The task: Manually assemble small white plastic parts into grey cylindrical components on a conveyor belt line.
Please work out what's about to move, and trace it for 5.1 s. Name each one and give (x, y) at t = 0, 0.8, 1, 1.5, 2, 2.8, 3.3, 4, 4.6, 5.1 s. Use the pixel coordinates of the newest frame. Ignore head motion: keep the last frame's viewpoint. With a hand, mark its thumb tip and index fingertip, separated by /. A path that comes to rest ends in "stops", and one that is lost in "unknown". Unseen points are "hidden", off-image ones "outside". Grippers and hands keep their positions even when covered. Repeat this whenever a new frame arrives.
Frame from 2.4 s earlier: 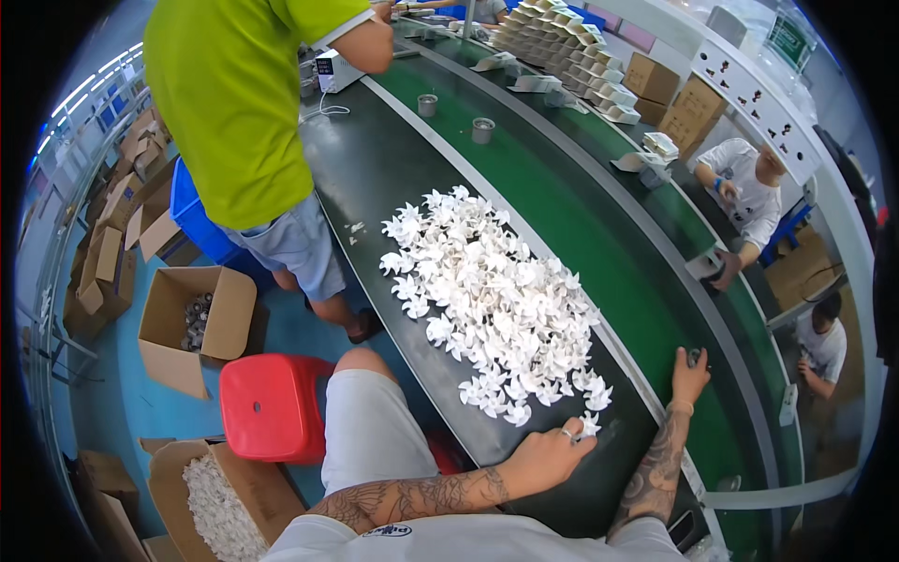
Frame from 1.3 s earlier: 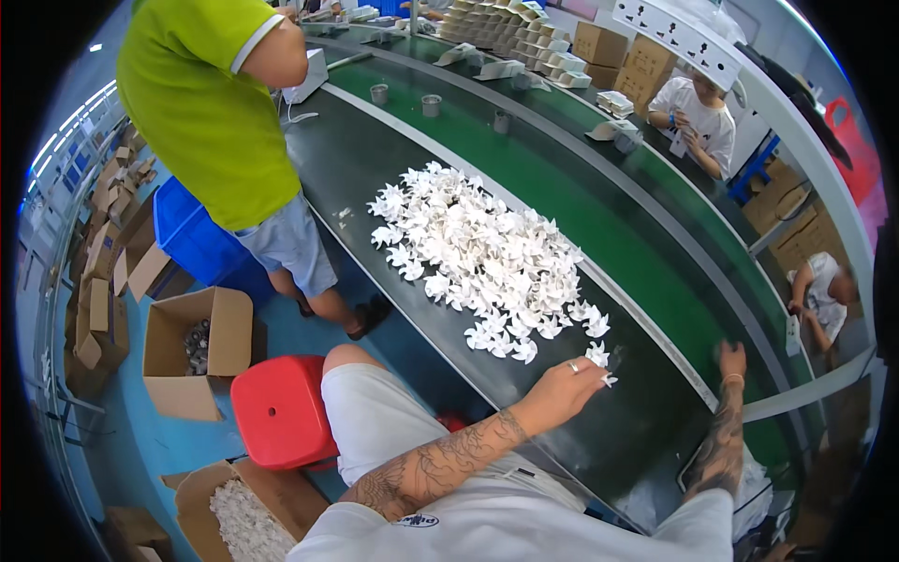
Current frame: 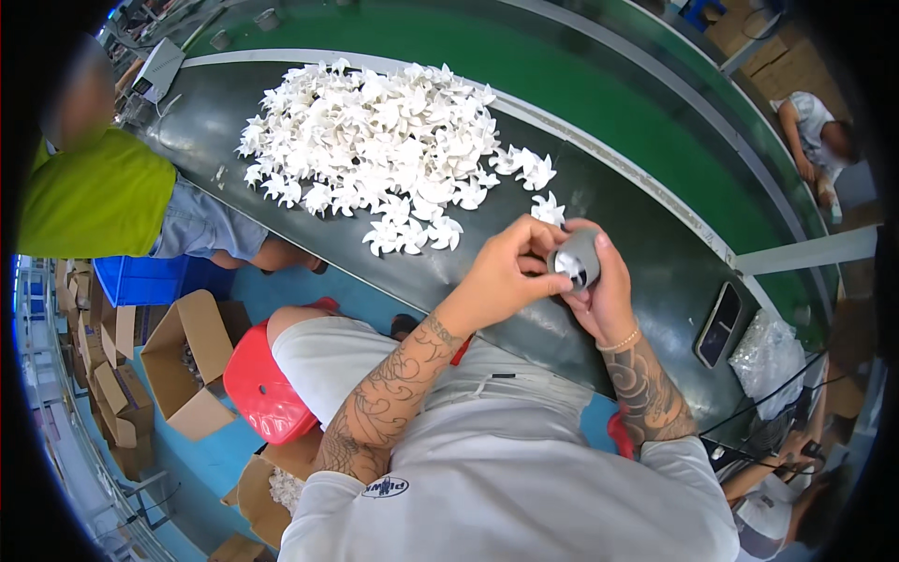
grey cylindrical housing: (577, 259) (302, 15) stops
grey cylindrical housing: hidden hidden hidden (823, 309) hidden hidden (641, 261) (574, 265) (583, 274) (702, 189)
white plastic fan blade: (548, 212) (548, 212) (548, 212) (549, 225) (556, 238) (559, 248) (551, 233) (573, 274) (574, 290) hidden
left hand: (566, 279)/(551, 251) (560, 275)/(555, 266) (559, 269)/(559, 252) (534, 240)/(539, 222) (534, 256)/(535, 234) (555, 239)/(548, 233) (544, 250)/(553, 237) (558, 285)/(562, 275) (561, 293)/(537, 288) (588, 310)/(556, 300)
right hand: (597, 234)/(564, 230) (620, 112)/(655, 102) (641, 119)/(660, 110) (759, 265)/(757, 255) (795, 299)/(800, 299) (828, 297)/(824, 293) (667, 261)/(651, 229) (597, 244)/(554, 235) (599, 265)/(566, 244) (694, 193)/(711, 181)

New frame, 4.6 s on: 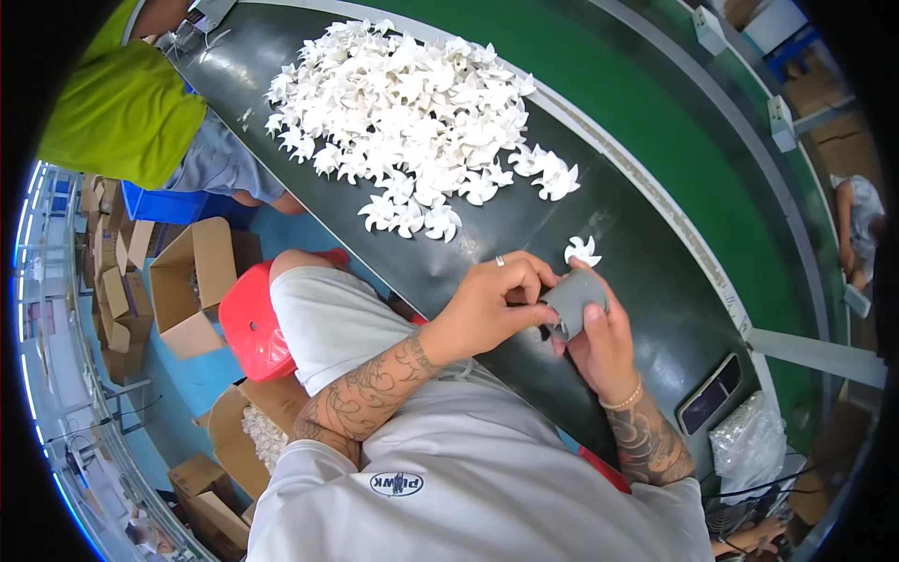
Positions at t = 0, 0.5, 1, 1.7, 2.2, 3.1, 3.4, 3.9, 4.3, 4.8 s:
grey cylindrical housing: (573, 302) (734, 244) (629, 82) (602, 61) (764, 223) outside stops
white plastic fan blade: (582, 251) (582, 251) (582, 251) (576, 261) (580, 267) (569, 259) (567, 261) (578, 276) (577, 278) (572, 270)
left hand: (546, 314)/(522, 303) (568, 342)/(538, 322) (570, 331)/(537, 322) (584, 291)/(584, 274) (582, 295)/(573, 293) (567, 272)/(571, 252) (561, 263)/(570, 250) (579, 281)/(586, 260) (583, 286)/(585, 266) (579, 280)/(574, 265)
right hand: (593, 298)/(567, 264) (724, 245)/(746, 238) (686, 170)/(724, 154) (593, 75)/(610, 42) (735, 206)/(762, 198) (682, 162)/(682, 142) (668, 238)/(666, 227) (686, 357)/(674, 378) (720, 342)/(704, 368) (677, 336)/(668, 364)

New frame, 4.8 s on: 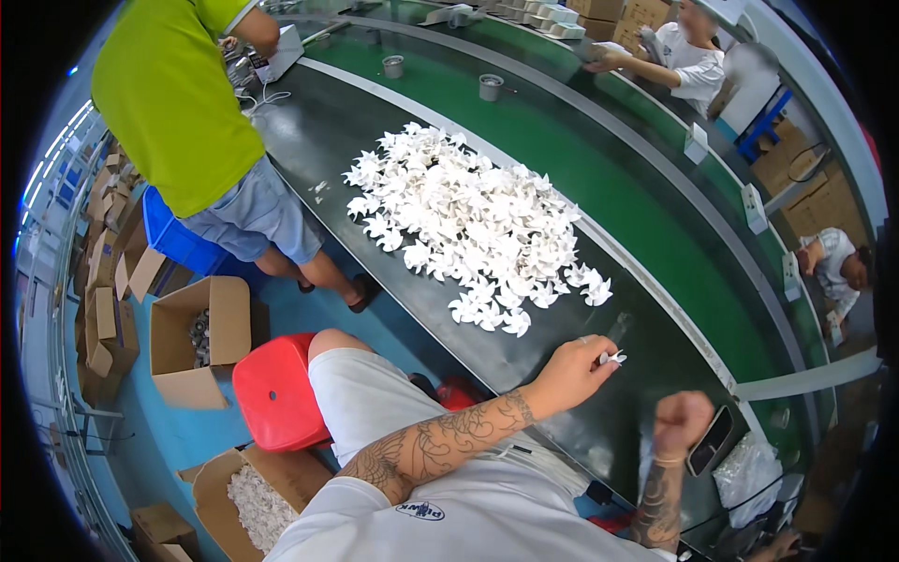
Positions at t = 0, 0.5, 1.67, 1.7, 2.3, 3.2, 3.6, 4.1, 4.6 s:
grey cylindrical housing: hidden (788, 400) (761, 435) (744, 428) (648, 366) (632, 375) (738, 326) (600, 196) (600, 196)
white plastic fan blade: (614, 357) (598, 352) (627, 357) (633, 360) (624, 379) hidden hidden hidden hidden
left hand: (617, 365)/(612, 354) (598, 359)/(603, 347) (622, 369)/(623, 359) (626, 370)/(628, 361) (615, 381)/(621, 373) (618, 388)/(620, 360) (615, 388)/(626, 361) (618, 395)/(625, 377) (619, 383)/(621, 374)
right hand: (687, 396)/(681, 420) (660, 392)/(652, 417) (767, 426)/(772, 425) (757, 426)/(761, 416) (658, 358)/(635, 354) (644, 362)/(624, 361) (726, 327)/(742, 323) (698, 298)/(720, 283) (562, 159)/(554, 126)

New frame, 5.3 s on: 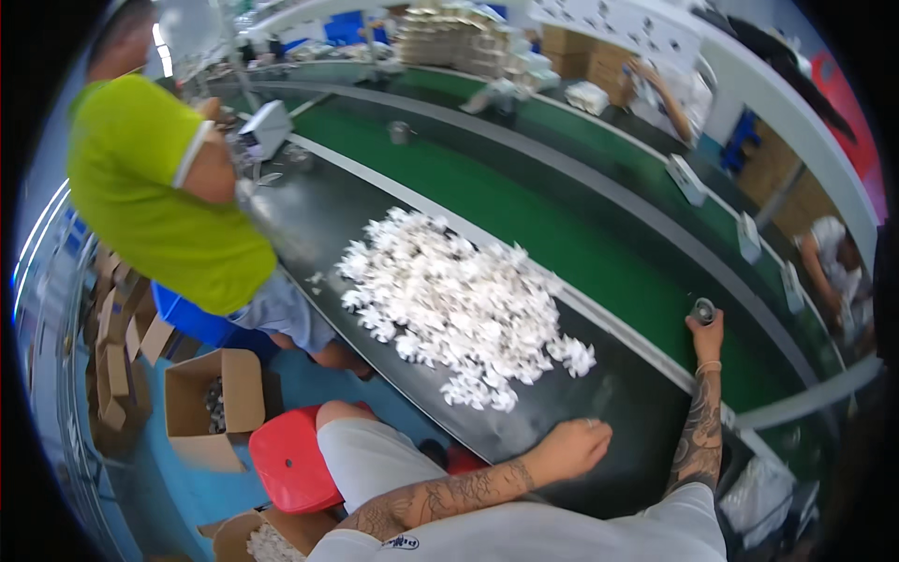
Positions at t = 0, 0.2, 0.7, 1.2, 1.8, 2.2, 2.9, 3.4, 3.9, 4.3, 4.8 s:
grey cylindrical housing: (702, 311) (737, 354) (431, 150) stops
grey cylindrical housing: hidden hidden hidden hidden (783, 432) (784, 423) (779, 462) (646, 445) (630, 448) (629, 447) (713, 373)
white plastic fan blade: hidden hidden hidden hidden (577, 353) (584, 367) (610, 420) (628, 460) (610, 460) (619, 456) hidden
left hand: (606, 443)/(605, 440) (608, 441)/(607, 439) (604, 441)/(604, 438) (606, 440)/(614, 425) (575, 392)/(583, 355) (581, 389)/(590, 372) (567, 384)/(579, 369) (619, 458)/(627, 450) (599, 461)/(600, 454) (614, 462)/(604, 444) (577, 482)/(598, 460)
right hand: (687, 318)/(705, 306) (726, 354)/(750, 354) (631, 285)/(668, 262) (628, 310)/(636, 285) (748, 480)/(756, 469) (773, 420)/(786, 412) (764, 464)/(792, 450) (655, 439)/(638, 416) (638, 446)/(625, 422) (650, 438)/(625, 418) (708, 362)/(726, 346)

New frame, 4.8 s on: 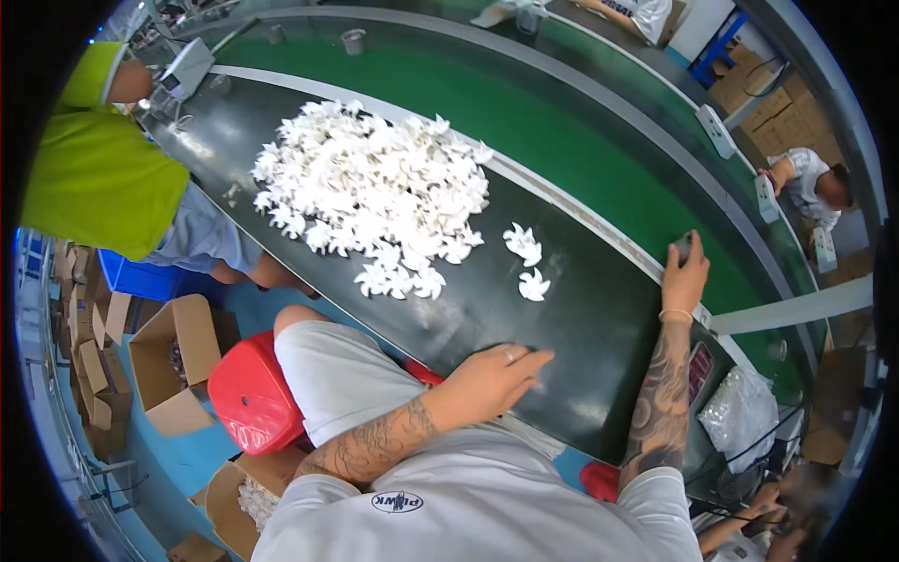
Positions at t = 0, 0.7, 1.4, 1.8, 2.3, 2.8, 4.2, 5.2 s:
grey cylindrical housing: (684, 249) (332, 35) stops
grey cylindrical housing: (777, 348) (777, 348) (777, 348) (747, 350) (691, 352) (587, 312) (570, 314) (573, 323)
white plastic fan blade: (534, 285) (534, 285) (543, 272) (529, 278) (557, 294) (560, 324) (560, 329) (567, 337)
left hand: (530, 381)/(551, 354) (500, 347)/(503, 334) (533, 289)/(533, 273) (527, 289)/(528, 266) (554, 303)/(560, 284) (550, 330)/(559, 319) (554, 332)/(539, 319) (559, 346)/(537, 327)
right hand: (676, 248)/(695, 232) (623, 170)/(654, 162) (777, 333)/(775, 328) (757, 331)/(764, 327) (717, 353)/(711, 328) (609, 293)/(566, 287) (604, 300)/(568, 292) (611, 301)/(570, 294)

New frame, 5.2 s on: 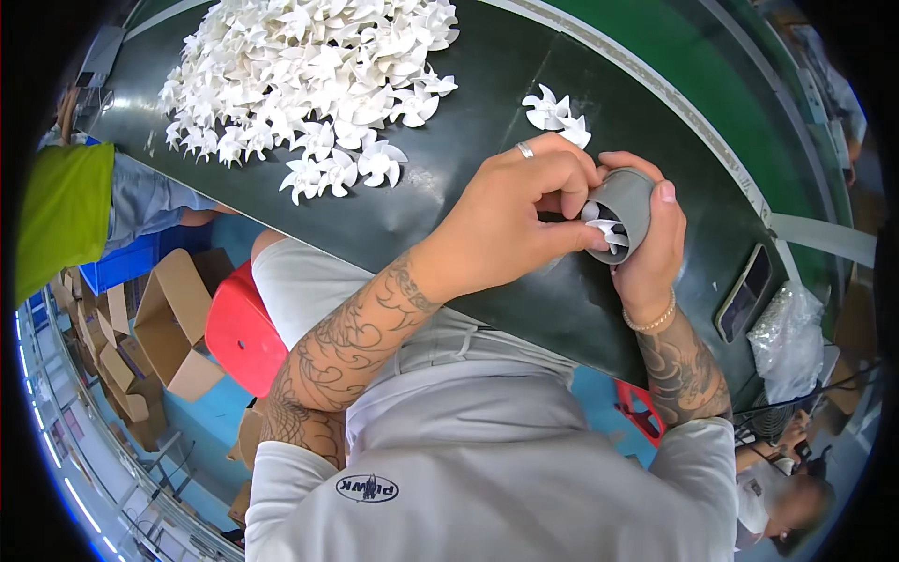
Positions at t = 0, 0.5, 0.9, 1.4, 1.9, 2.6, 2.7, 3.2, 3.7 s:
grey cylindrical housing: (620, 214) (614, 208) (615, 219) (844, 159) hidden hidden hidden hidden hidden
white plastic fan blade: (605, 232) (596, 230) (589, 223) hidden hidden hidden hidden hidden hidden
white plastic fan blade: (553, 114) (553, 114) (553, 114) (553, 114) (553, 114) (557, 131) (555, 125) (542, 120) (555, 133)
left hand: (592, 242)/(557, 215) (588, 236)/(553, 206) (598, 234)/(587, 190) (582, 206)/(591, 187) (588, 204)/(591, 191) (587, 178)/(587, 141) (578, 171)/(577, 148) (546, 123)/(538, 107) (559, 136)/(545, 133)
right hand: (670, 178)/(602, 161) (659, 173)/(599, 160) (656, 166)/(598, 153) (749, 127)/(765, 117) (690, 67)/(727, 41) (654, 77)/(657, 48) (656, 76)/(656, 52) (653, 78)/(649, 59) (651, 68)/(647, 55)

